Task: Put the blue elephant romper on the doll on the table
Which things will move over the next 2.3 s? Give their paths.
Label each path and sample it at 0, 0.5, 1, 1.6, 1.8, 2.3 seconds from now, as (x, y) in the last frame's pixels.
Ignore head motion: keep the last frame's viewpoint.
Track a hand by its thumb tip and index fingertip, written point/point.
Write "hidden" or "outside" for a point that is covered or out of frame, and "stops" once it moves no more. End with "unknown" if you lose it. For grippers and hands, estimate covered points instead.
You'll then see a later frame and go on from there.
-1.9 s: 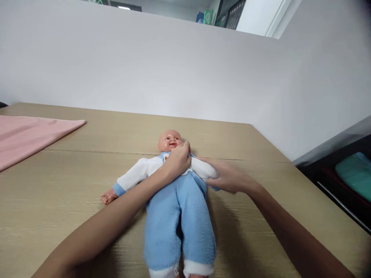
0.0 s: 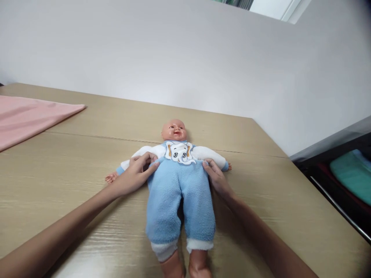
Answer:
left hand: (160, 162)/(157, 165) (160, 166)/(150, 167) (155, 154)/(154, 158) (156, 167)/(154, 169) (155, 161)/(158, 163) (154, 159)/(159, 158)
right hand: (203, 161)/(202, 166) (200, 165)/(201, 165) (204, 159)/(201, 162) (203, 167)/(202, 170) (206, 163)/(201, 162) (201, 169)/(206, 170)

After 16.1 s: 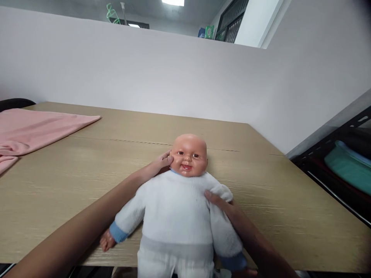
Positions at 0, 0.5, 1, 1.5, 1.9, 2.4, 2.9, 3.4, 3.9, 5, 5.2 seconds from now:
baby doll in white clothes: (179, 220) (177, 177) (176, 159) stops
blue elephant romper: hidden hidden hidden hidden hidden outside outside hidden (203, 178) (179, 176) (180, 172)
left hand: (172, 157)/(182, 155) (172, 134)/(178, 138) (175, 127)/(179, 134) (175, 126)/(176, 132) (176, 127)/(177, 135) (203, 156)/(192, 167) outside outside (187, 184)/(188, 159) (172, 149)/(175, 157) (160, 171)/(156, 174)
right hand: (205, 191)/(199, 188) (202, 169)/(197, 166) (202, 169)/(203, 162) (201, 168)/(204, 160) (202, 168)/(204, 161) (253, 184)/(244, 178) unknown

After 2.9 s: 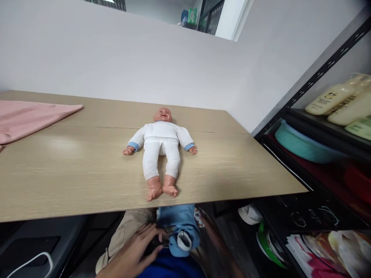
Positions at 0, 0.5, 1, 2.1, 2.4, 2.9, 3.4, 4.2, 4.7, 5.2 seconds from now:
blue elephant romper: (188, 216) (202, 250) (176, 133) (163, 137) (164, 136) (169, 140) (168, 171) (153, 193) (153, 188) (156, 170)
left hand: (160, 248)/(167, 238) (184, 223)/(185, 186) (167, 137)/(169, 127) (157, 119)/(160, 130) (149, 135)/(146, 142) (164, 152)/(167, 139) (169, 181)/(161, 167) (143, 193)/(143, 190) (148, 188)/(145, 179) (147, 176)/(148, 165)

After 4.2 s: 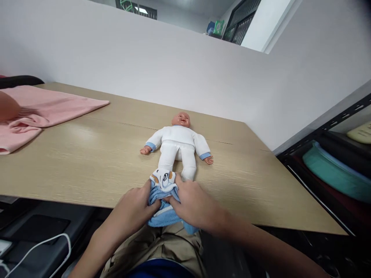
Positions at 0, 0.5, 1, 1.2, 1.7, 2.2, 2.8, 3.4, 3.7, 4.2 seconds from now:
blue elephant romper: (166, 201) (168, 196) (173, 179) (171, 175) (168, 178) (174, 173) (184, 170) (189, 170) (190, 174) (188, 174)
left hand: (156, 198)/(155, 195) (161, 194)/(158, 183) (162, 181)/(164, 170) (162, 179)/(165, 165) (165, 184)/(168, 163) (161, 178)/(159, 172) (168, 155)/(167, 142) (191, 163)/(191, 156) (192, 162)/(193, 160) (186, 167)/(188, 166)

